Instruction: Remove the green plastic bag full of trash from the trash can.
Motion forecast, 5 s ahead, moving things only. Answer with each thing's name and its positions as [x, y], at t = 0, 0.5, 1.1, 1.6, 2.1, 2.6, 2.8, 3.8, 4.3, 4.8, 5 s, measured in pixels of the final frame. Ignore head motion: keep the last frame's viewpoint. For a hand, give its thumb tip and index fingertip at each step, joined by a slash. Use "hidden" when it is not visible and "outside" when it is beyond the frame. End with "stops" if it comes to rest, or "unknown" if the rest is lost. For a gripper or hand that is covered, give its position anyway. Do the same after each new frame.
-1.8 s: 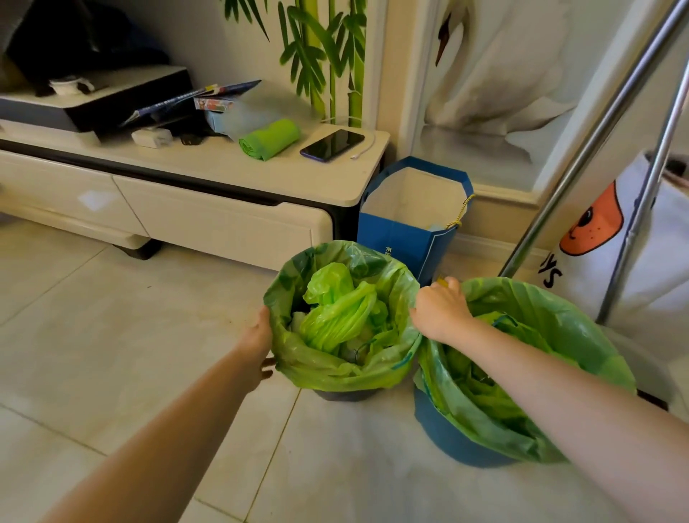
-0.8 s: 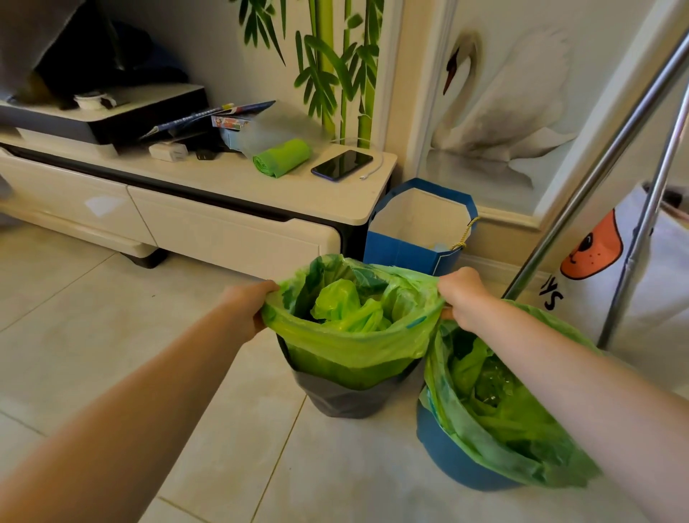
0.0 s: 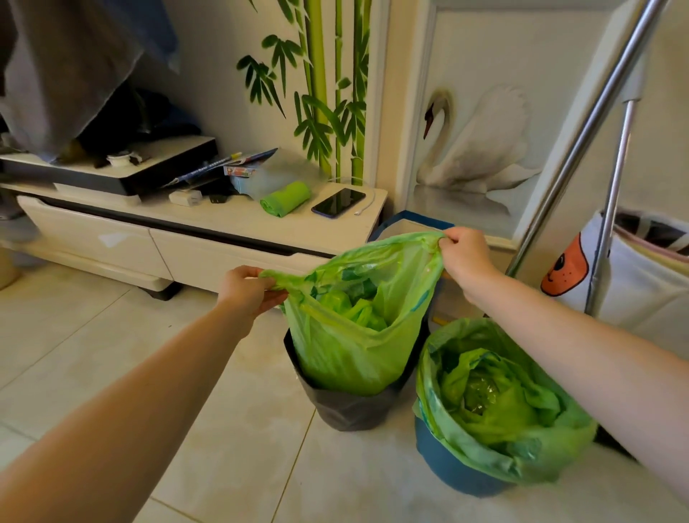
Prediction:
green drawstring trash bag: [361, 315] [355, 261] [356, 309] outside [304, 491] [302, 453] [303, 450] [314, 489] stops
left hand: [271, 282]/[266, 279] [231, 187]/[228, 180] [85, 60]/[76, 46] [124, 365]/[136, 369] [181, 426]/[181, 428] [192, 373]/[192, 372] [211, 382]/[214, 370] [396, 377]/[397, 375] [434, 377]/[422, 388] [437, 364]/[435, 380] [435, 368]/[434, 376]
right hand: [446, 237]/[433, 244] [503, 117]/[480, 124] outside [564, 337]/[566, 388] [424, 430]/[418, 452] [395, 392]/[406, 405] [399, 395]/[402, 406] [538, 406]/[532, 408] [577, 399]/[573, 406] [587, 393]/[584, 412] [581, 398]/[593, 409]

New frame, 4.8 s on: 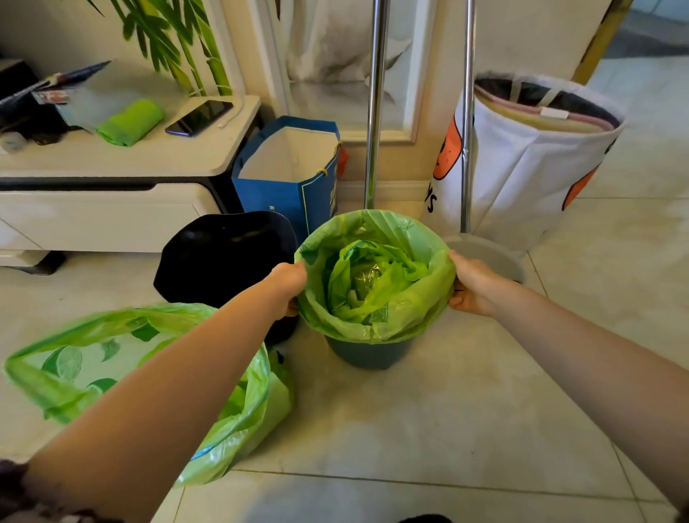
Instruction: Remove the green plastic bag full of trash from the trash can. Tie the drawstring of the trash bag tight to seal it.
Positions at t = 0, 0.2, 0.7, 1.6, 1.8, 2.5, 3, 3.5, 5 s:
green drawstring trash bag: [374, 278] [371, 274] [373, 267] [359, 227] [356, 222] [305, 141] hidden [368, 522] [325, 517]
left hand: [307, 261]/[312, 278] [305, 266]/[305, 273] [323, 232]/[320, 231] [233, 139]/[222, 137] [205, 143]/[193, 139] outside unknown
right hand: [447, 255]/[442, 271] [442, 261]/[448, 267] [409, 232]/[415, 227] [487, 85]/[474, 85] [500, 83]/[502, 90] outside unknown

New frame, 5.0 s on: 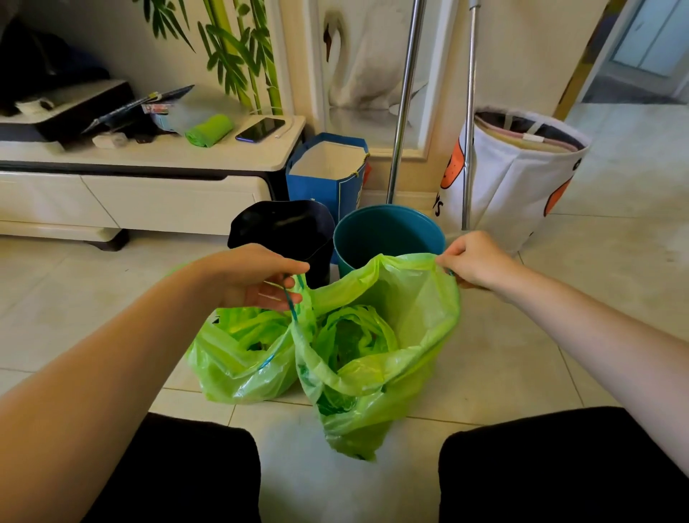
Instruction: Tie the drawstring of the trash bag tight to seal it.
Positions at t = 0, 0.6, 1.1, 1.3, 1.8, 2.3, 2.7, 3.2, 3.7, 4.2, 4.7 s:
green drawstring trash bag: [371, 350] [376, 367] [374, 376] [376, 382] [377, 384] [388, 385] [392, 388] [416, 389] [400, 389] [419, 396] [391, 392]
left hand: [311, 270]/[297, 277] [300, 251]/[302, 260] [300, 171]/[303, 177] [304, 174]/[310, 179] [374, 218]/[380, 179] [368, 227]/[382, 176] [414, 318]/[397, 247] [437, 284]/[432, 281] [429, 299]/[411, 288] [424, 304]/[418, 280] [397, 289]/[388, 292]
right hand: [439, 258]/[441, 274] [453, 261]/[461, 278] [444, 179]/[441, 187] [435, 181]/[433, 189] [387, 205]/[394, 198] [379, 209]/[381, 208] [382, 217]/[385, 223] [399, 186]/[391, 202] [422, 156]/[415, 133] [395, 182]/[367, 193] [426, 209]/[415, 225]

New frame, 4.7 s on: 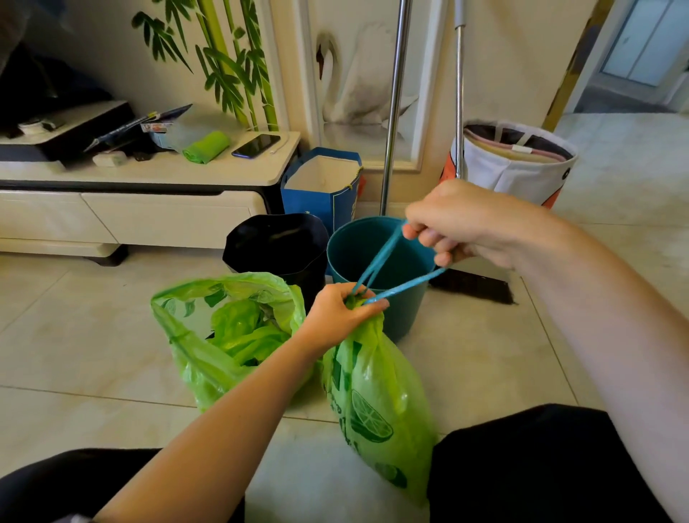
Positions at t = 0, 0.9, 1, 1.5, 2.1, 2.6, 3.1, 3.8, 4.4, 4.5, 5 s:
green drawstring trash bag: [379, 404] [371, 392] [367, 397] [376, 397] [347, 412] [345, 421] [372, 413] [368, 413] [364, 424] [361, 424] [348, 421]
left hand: [385, 300]/[378, 303] [347, 295]/[348, 299] [353, 297]/[355, 298] [364, 290]/[361, 301] [366, 296]/[372, 302] [376, 321]/[345, 324] [346, 284]/[350, 308] [343, 309]/[348, 308] [330, 323]/[330, 308] [330, 318]/[329, 306] [334, 309]/[332, 304]
right hand: [407, 222]/[397, 238] [391, 173]/[367, 185] [388, 173]/[364, 187] [399, 168]/[374, 183] [401, 169]/[391, 200] [402, 187]/[392, 198] [361, 309]/[368, 317] [347, 322]/[342, 311] [340, 327]/[339, 326] [341, 329]/[341, 327] [337, 320]/[330, 314]

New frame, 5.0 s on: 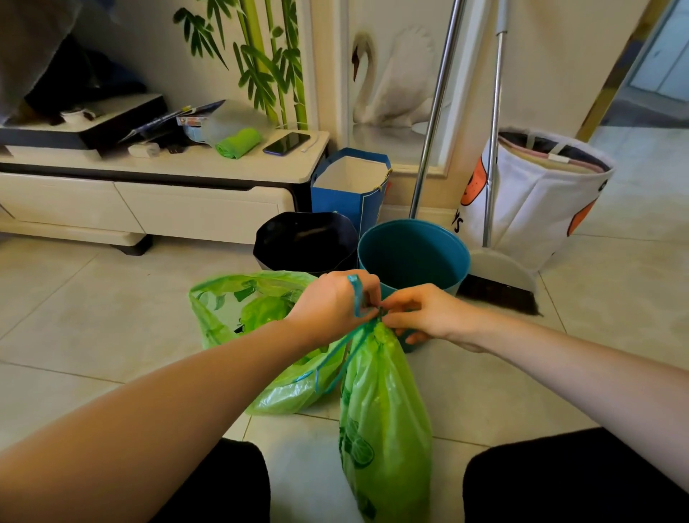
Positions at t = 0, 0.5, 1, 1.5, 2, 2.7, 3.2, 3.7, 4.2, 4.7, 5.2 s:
green drawstring trash bag: [264, 321] [264, 321] [264, 321] [264, 321] [264, 321] [264, 321] [274, 338] [254, 334] [256, 330] [262, 333] [259, 321]
green drawstring trash bag: [385, 423] [384, 420] [380, 424] [384, 430] [401, 405] [406, 419] [384, 410] stops
left hand: [379, 308]/[376, 303] [378, 309]/[377, 304] [369, 312]/[367, 309] [366, 321]/[366, 322] [348, 259]/[355, 264] [351, 290]/[349, 294] [239, 307]/[237, 313] [206, 305]/[182, 293] [206, 293]/[195, 281] [212, 328]/[198, 328] [253, 284]/[226, 252]
right hand: [380, 319]/[373, 313] [384, 296]/[381, 302] [414, 271]/[411, 269] [451, 258]/[461, 266] [505, 206]/[503, 217] [461, 265]/[468, 279] [381, 251]/[378, 244] [291, 359]/[302, 350] [279, 370]/[284, 370] [294, 331]/[291, 332] [301, 349]/[299, 351]

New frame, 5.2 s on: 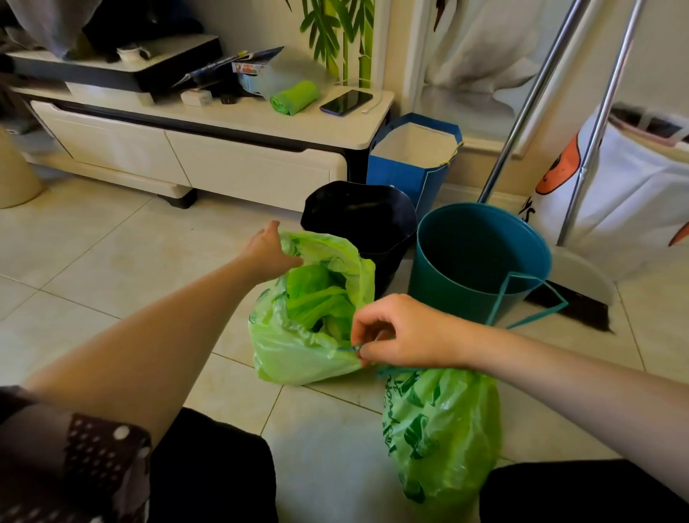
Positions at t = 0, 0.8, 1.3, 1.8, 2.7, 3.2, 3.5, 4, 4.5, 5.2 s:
green drawstring trash bag: [312, 311] [328, 315] [325, 314] [295, 322] [294, 335] [320, 387] [315, 401] [331, 380] [348, 388] [358, 383]
left hand: [301, 259]/[275, 221] [314, 266]/[309, 256] [309, 263]/[305, 256] [262, 227]/[260, 229] [263, 119]/[275, 95] [313, 128]/[329, 114] [332, 143]/[343, 111] [372, 268]/[378, 233] [371, 267]/[355, 294] [363, 281]/[362, 281]
right hand: [356, 351]/[354, 352] [361, 344]/[358, 346] [361, 315]/[357, 315] [367, 263]/[362, 266] [373, 142]/[365, 136] [371, 101]/[375, 85] [339, 147]/[334, 121] [354, 165]/[351, 158] [381, 153]/[370, 139] [417, 134]/[399, 128]

